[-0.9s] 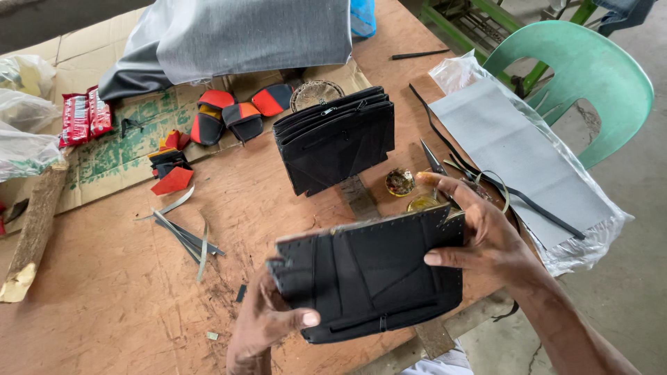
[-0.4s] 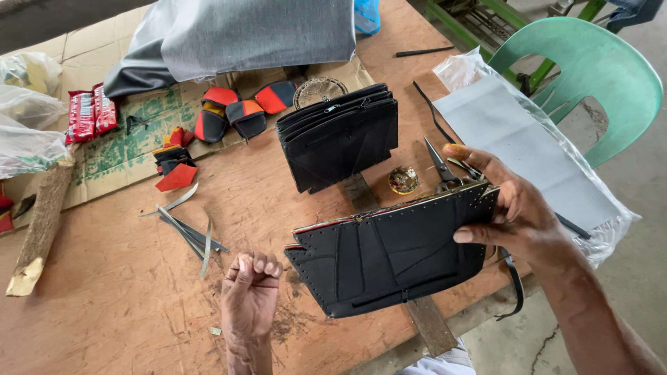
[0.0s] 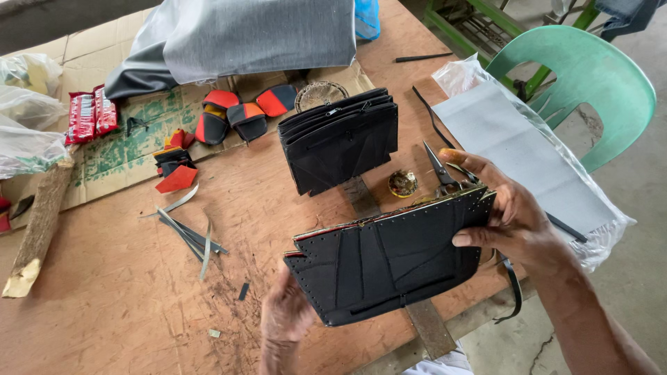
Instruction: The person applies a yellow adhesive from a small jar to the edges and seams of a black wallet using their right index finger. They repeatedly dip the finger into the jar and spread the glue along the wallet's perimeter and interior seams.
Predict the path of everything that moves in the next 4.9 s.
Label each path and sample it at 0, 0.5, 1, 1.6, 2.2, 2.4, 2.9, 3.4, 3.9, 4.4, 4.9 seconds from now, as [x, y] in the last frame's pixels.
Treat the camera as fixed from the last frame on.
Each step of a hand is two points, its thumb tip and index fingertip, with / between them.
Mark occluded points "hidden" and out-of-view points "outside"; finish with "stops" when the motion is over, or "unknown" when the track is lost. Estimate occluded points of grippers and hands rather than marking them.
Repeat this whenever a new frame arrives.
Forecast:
black leather wallet panel with zipper: [386, 258] [384, 300] [343, 294] [348, 286] [352, 287] [357, 292] [352, 291] [350, 286] [352, 289] [352, 289] [342, 280]
left hand: [288, 272]/[306, 272] [350, 295]/[409, 294] [343, 288]/[374, 274] [338, 284]/[374, 275] [348, 291]/[378, 280] [352, 297]/[384, 285] [347, 297]/[377, 286] [342, 292]/[363, 289] [346, 289]/[363, 293] [345, 294]/[368, 296] [333, 280]/[354, 286]
right hand: [459, 238]/[450, 159] [430, 252]/[418, 171] [457, 240]/[435, 202] [448, 235]/[427, 210] [511, 219]/[556, 159] [424, 290]/[403, 208] [411, 323]/[369, 274] [399, 323]/[361, 284] [401, 289]/[364, 282] [386, 308]/[354, 294] [381, 319]/[348, 262]

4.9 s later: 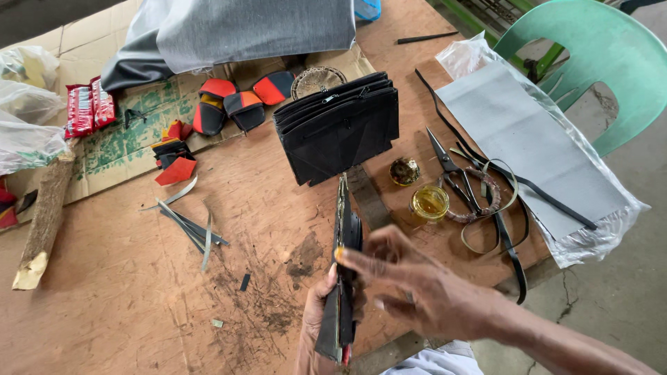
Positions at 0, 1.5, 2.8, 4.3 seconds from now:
black leather wallet panel with zipper: [342, 271] [323, 257] [301, 257] [324, 259]
left hand: [332, 271]/[354, 277] [322, 276]/[350, 276] [330, 253]/[367, 260] [325, 262]/[331, 248]
right hand: [379, 312]/[344, 255] [342, 358]/[339, 245] [365, 295]/[374, 218] [330, 262]/[363, 185]

